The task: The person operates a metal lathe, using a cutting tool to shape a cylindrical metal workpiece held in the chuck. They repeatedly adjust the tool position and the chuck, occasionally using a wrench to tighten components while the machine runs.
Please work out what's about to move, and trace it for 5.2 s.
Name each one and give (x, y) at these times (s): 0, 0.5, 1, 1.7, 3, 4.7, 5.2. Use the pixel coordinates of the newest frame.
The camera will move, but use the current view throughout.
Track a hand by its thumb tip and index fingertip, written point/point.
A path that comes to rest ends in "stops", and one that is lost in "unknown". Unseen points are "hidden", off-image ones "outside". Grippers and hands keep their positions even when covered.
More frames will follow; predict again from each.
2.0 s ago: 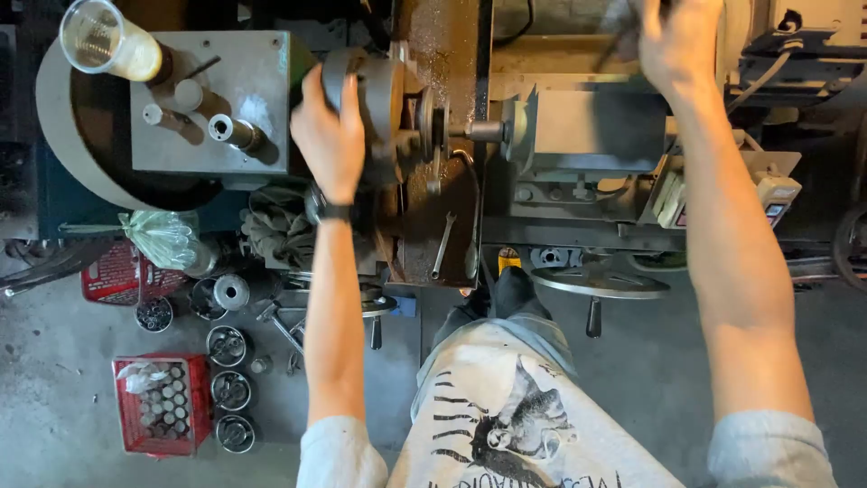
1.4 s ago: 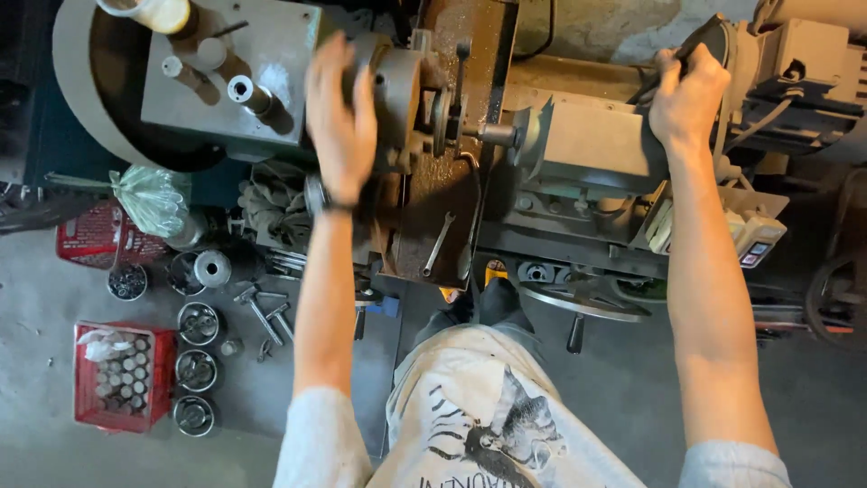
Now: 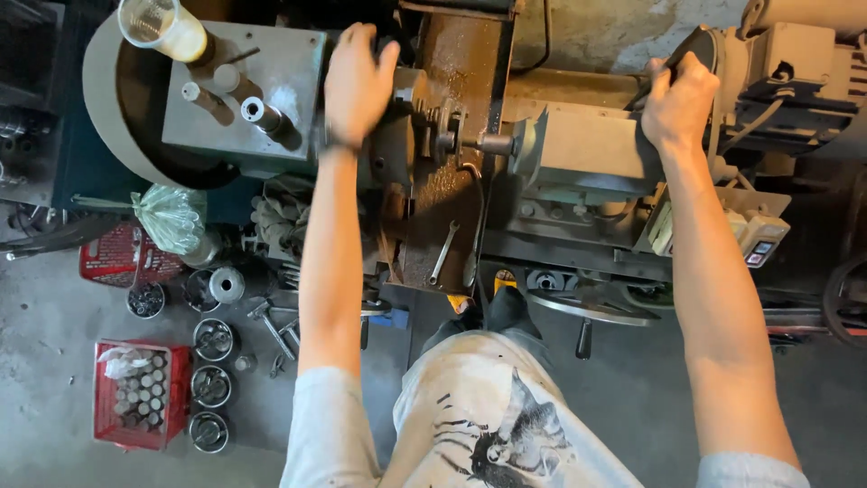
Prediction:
left hand: (386, 63)/(372, 54) (376, 181)/(353, 162) (334, 288)/(313, 292) (388, 51)/(362, 60) (378, 177)/(350, 158) (388, 52)/(361, 56) (371, 190)/(351, 175)
right hand: (662, 56)/(664, 81) (667, 58)/(660, 63) (668, 56)/(662, 69) (664, 56)/(675, 87) (665, 58)/(667, 79) unknown

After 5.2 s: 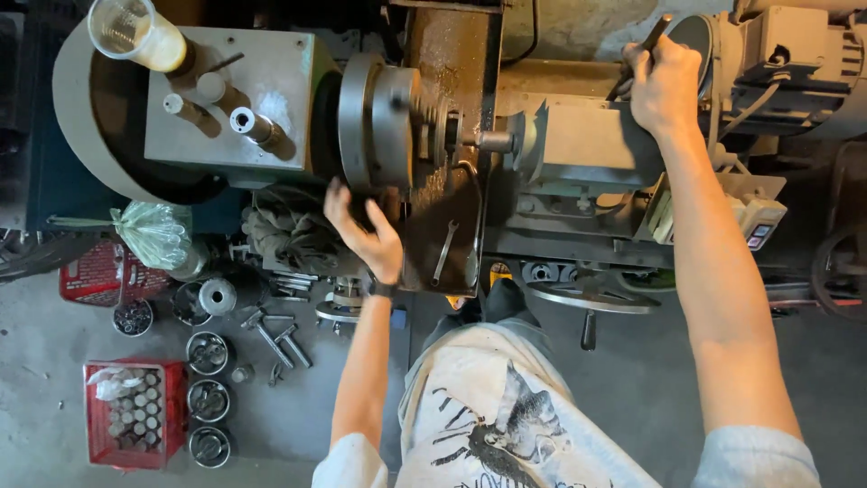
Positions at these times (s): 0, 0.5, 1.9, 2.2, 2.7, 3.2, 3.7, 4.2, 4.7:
dark metal rod: (641, 56) (644, 53) (647, 51) (646, 50) (634, 57) (490, 6) outside (650, 59) (657, 50)
left hand: (365, 197)/(343, 183) (366, 122)/(336, 103) (366, 79)/(344, 68) (377, 218)/(361, 203) (374, 53)/(357, 55) (375, 54)/(347, 56) (376, 54)/(345, 51) (377, 190)/(350, 173) (379, 56)/(353, 57)
right hand: (645, 44)/(628, 49) (650, 42)/(635, 40) (645, 46)/(632, 44) (642, 43)/(632, 51) (634, 41)/(627, 52) (484, 5)/(476, 8) outside (642, 49)/(635, 51) (654, 48)/(639, 47)

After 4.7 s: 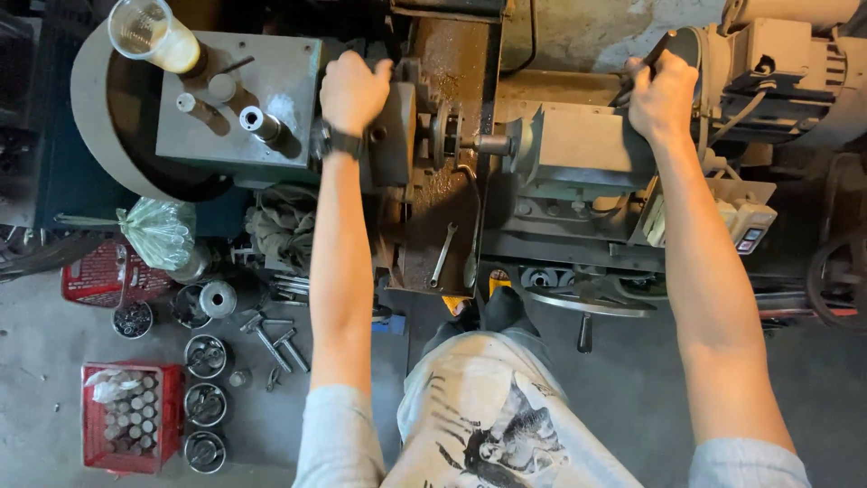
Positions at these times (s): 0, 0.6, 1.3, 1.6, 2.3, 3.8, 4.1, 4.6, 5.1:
round metal lathe chuck: (381, 130) (381, 123) (383, 123) (383, 125) (382, 129) (385, 111) (381, 124) (385, 129) (389, 121)
dark metal rod: (648, 64) (642, 62) (646, 66) (644, 69) (640, 71) hidden (629, 63) (629, 56) (485, 18)
left hand: (383, 64)/(358, 64) (330, 296)/(314, 295) (363, 115)/(350, 94) (375, 76)/(351, 69) (369, 90)/(356, 68) (372, 97)/(347, 80) (376, 214)/(366, 200) (381, 58)/(366, 66) (381, 58)/(355, 60)
right hand: (645, 62)/(631, 60) (635, 60)/(630, 65) (636, 60)/(636, 74) (640, 66)/(630, 69) (633, 60)/(631, 81) unknown

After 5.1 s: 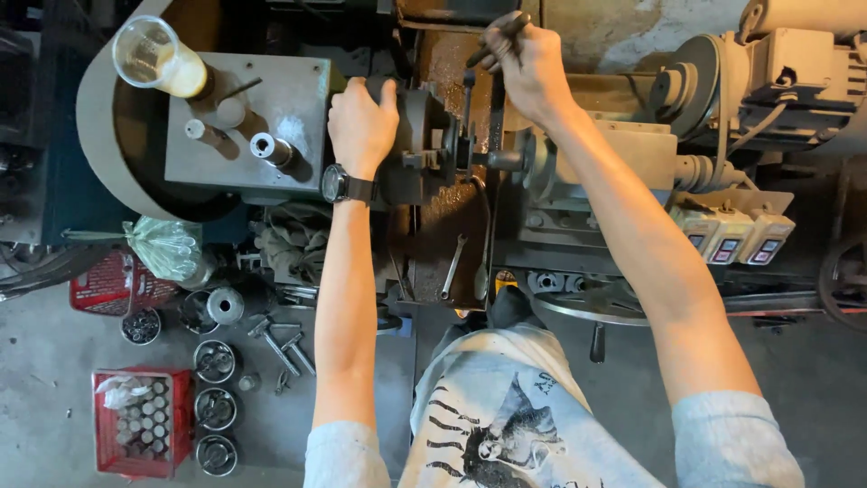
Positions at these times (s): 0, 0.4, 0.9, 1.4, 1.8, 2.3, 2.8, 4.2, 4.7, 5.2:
dark metal rod: (497, 41) (490, 43) (639, 65) (644, 81) stops
left hand: (390, 81)/(362, 81) (390, 81)/(361, 80) (384, 162)/(355, 145) (393, 88)/(365, 66) (386, 207)/(360, 191) (343, 308)/(317, 311) (391, 95)/(373, 80) (385, 154)/(370, 128) (384, 156)/(354, 136) (368, 153)/(356, 134)
right hand: (491, 37)/(488, 41) (485, 33)/(482, 34) (637, 56)/(635, 59) (644, 70)/(634, 79) (650, 70)/(638, 73) (646, 68)/(640, 84) (648, 69)/(636, 85) (648, 70)/(636, 73) stops

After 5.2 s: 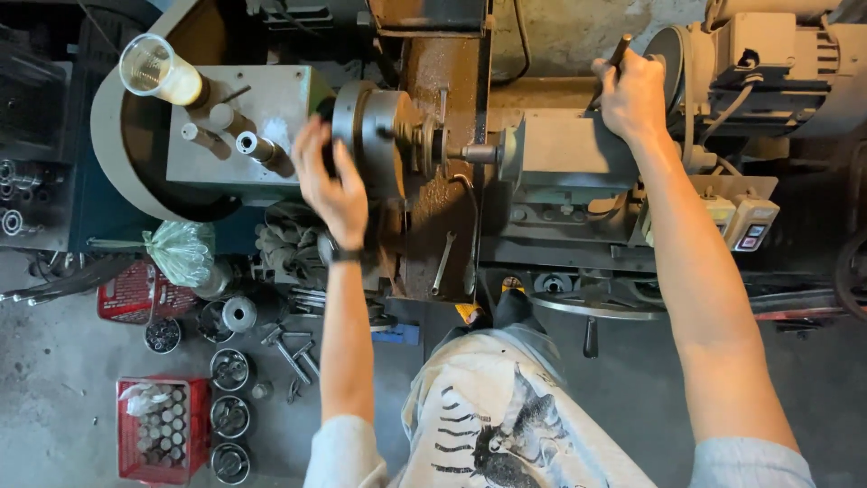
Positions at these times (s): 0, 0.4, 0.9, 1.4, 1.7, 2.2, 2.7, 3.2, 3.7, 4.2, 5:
dark metal rod: (612, 68) (608, 69) (440, 63) (436, 62) (437, 67) (603, 71) (605, 67) (609, 65) (604, 73) (465, 39) (601, 46)
left hand: (340, 144)/(327, 127) (354, 174)/(322, 155) (367, 79)/(352, 96) (376, 68)/(349, 81) (377, 66)/(348, 81) (360, 105)/(337, 93) (343, 156)/(325, 136) (364, 180)/(334, 166) (351, 120)/(338, 102) (369, 78)/(349, 89) (356, 106)/(337, 96)
right hand: (611, 58)/(603, 67) (607, 56)/(600, 64) (440, 19)/(444, 40) (427, 21)/(435, 40) (430, 36)/(431, 47) (608, 45)/(599, 56) (603, 66)/(600, 71) (607, 62)/(598, 70) (600, 66)/(597, 75) (467, 36)/(458, 39) (587, 30)/(594, 56)

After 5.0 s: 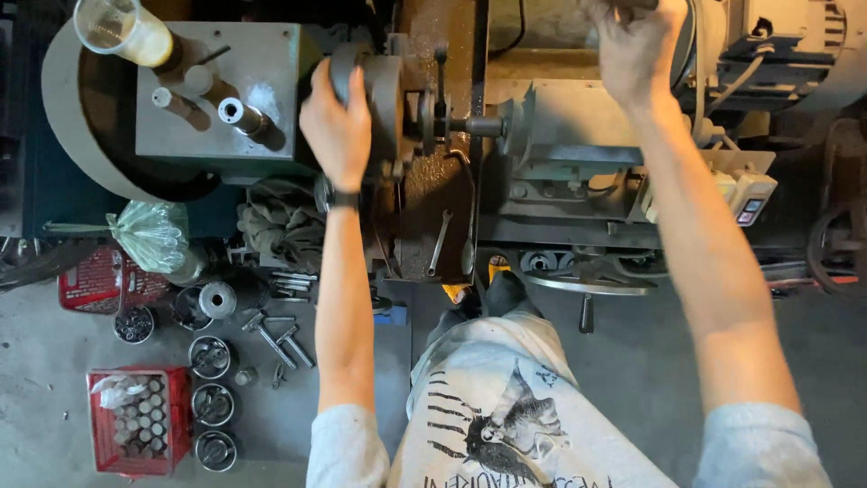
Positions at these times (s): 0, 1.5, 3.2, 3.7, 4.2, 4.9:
dark metal rod: (626, 7) (601, 24) hidden (630, 37) (640, 34) (657, 30)
left hand: (354, 71)/(330, 61) (360, 50)/(347, 36) (363, 46)/(336, 55) (361, 162)/(328, 146) (372, 53)/(347, 43) (352, 112)/(325, 86)
right hand: outside/(618, 17) (592, 15)/(589, 27) unknown

